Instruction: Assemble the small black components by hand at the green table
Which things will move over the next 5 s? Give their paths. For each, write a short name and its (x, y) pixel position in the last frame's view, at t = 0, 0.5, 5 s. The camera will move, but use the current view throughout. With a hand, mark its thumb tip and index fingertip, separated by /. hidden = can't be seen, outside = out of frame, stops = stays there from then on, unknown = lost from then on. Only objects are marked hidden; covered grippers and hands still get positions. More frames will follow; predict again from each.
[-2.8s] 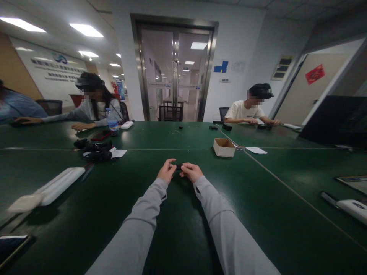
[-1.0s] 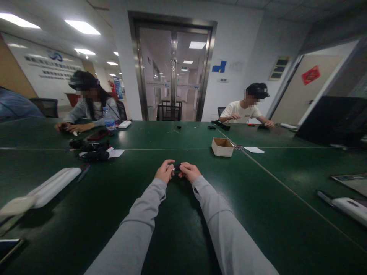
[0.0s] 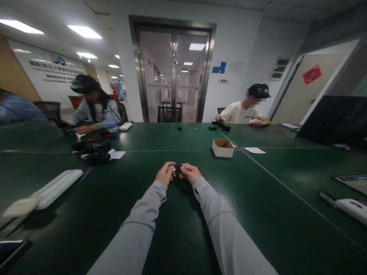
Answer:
left hand: (173, 166)/(175, 164) (173, 165)/(174, 164) (184, 169)/(181, 167)
right hand: (180, 168)/(179, 170) (179, 170)/(178, 168) (270, 178)/(267, 162)

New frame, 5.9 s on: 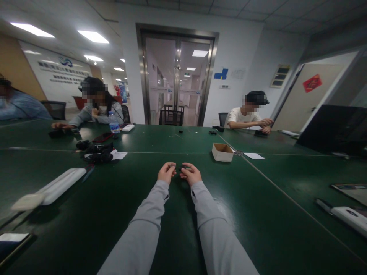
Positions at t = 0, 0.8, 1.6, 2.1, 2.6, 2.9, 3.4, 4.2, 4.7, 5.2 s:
left hand: (175, 166)/(175, 164) (176, 167)/(173, 170) (172, 163)/(171, 176) (169, 162)/(170, 176) (174, 164)/(173, 170) (177, 167)/(176, 164) (176, 165)/(173, 162) stops

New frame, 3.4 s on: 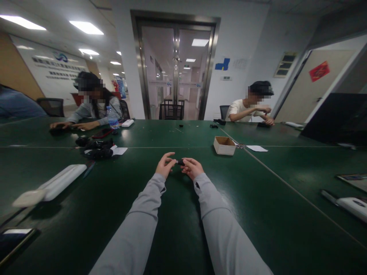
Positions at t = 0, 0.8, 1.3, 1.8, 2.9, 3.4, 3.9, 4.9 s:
left hand: (177, 160)/(174, 156) (177, 161)/(175, 158) (177, 163)/(173, 155) (175, 160)/(173, 158) (177, 162)/(174, 158) (175, 165)/(175, 158) (175, 160)/(176, 158) (176, 160)/(176, 165)

